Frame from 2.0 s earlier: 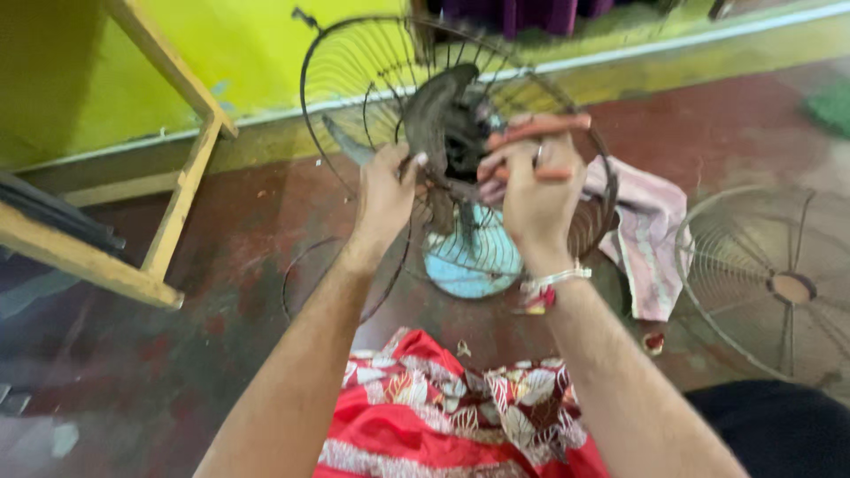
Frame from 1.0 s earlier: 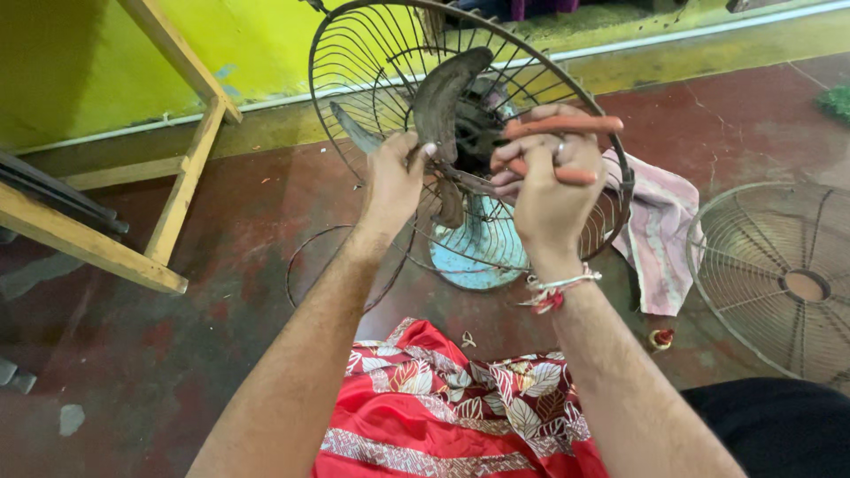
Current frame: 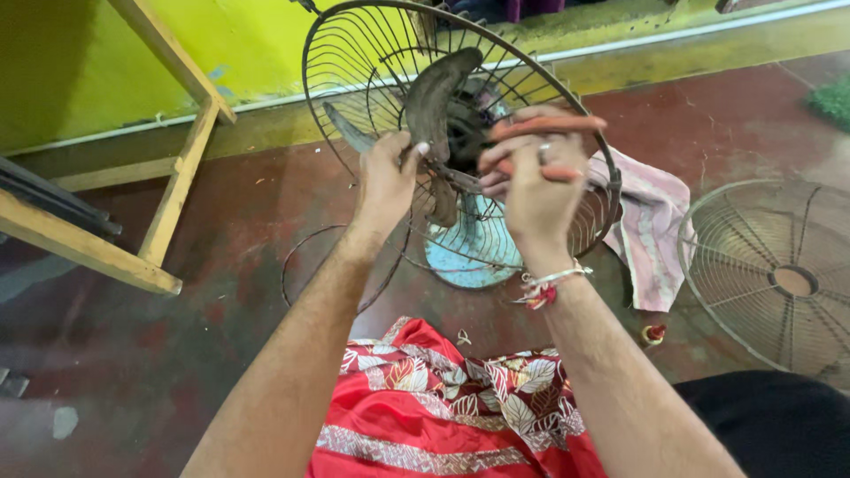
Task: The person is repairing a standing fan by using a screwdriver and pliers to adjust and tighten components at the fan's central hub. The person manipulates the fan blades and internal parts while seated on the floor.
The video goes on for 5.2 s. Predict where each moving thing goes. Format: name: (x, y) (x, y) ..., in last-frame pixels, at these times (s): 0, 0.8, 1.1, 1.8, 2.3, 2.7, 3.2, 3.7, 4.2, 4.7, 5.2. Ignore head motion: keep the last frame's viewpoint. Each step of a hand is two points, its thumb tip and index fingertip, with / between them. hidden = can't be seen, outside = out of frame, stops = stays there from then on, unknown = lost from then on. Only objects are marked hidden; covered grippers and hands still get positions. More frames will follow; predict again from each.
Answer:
orange-handled pliers: (523, 143) (515, 136) (523, 136) (519, 138) (524, 141) (524, 140) (519, 145) (522, 141) (516, 158) (423, 232) (338, 234)
left hand: (421, 147)/(407, 152) (420, 145)/(408, 148) (417, 147)/(408, 148) (417, 145)/(411, 141) (419, 148)/(412, 146) (421, 148)/(413, 154) (421, 148)/(411, 153) (422, 146)/(416, 152) (424, 151)/(412, 128) (359, 221)/(375, 220) (297, 233)/(301, 231)
right hand: (514, 140)/(513, 119) (511, 140)/(514, 117) (522, 132)/(519, 107) (517, 130)/(517, 110) (515, 129)/(513, 112) (516, 126)/(511, 114) (513, 130)/(504, 120) (513, 138)/(507, 132) (518, 149)/(513, 138) (425, 234)/(425, 209) (386, 237)/(387, 227)

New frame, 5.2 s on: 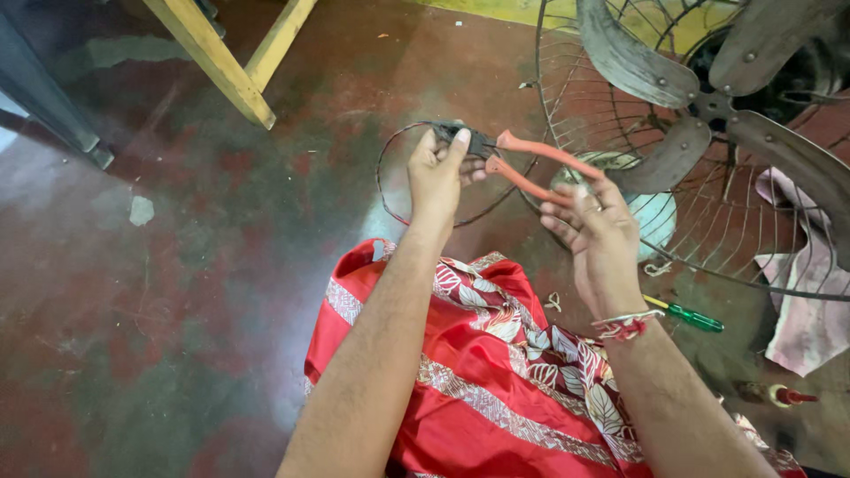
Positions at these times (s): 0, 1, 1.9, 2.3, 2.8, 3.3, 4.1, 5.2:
orange-handled pliers: (515, 157) (612, 286) (626, 317) stops
small metal hammer: hidden (728, 283) (742, 286) (725, 286) (836, 293) outside (823, 162) (806, 168)
metal fan with blue base: (712, 109) (712, 109) (712, 109) (712, 109) (712, 109) (709, 117) (685, 111) (687, 120)
left hand: (462, 135)/(465, 134) (589, 285)/(588, 258) (588, 291)/(585, 269) (586, 294)/(585, 274) (714, 279)/(713, 266) (687, 114)/(693, 78) (701, 88)/(704, 85) (701, 96)/(691, 95)
right hand: (582, 188)/(577, 172) (614, 298)/(626, 284) (722, 300)/(747, 311) (711, 299)/(709, 310) (804, 307)/(785, 302) outside (737, 197)/(734, 168) (713, 206)/(710, 179)

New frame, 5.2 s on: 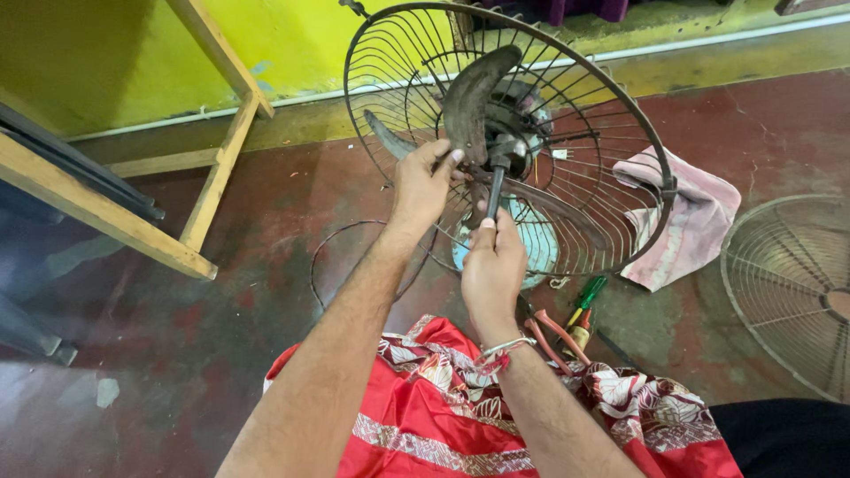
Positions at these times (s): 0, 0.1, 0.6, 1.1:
left hand: (459, 154)/(456, 155) (459, 154)/(455, 155) (458, 155)/(457, 153) (433, 124)/(456, 141)

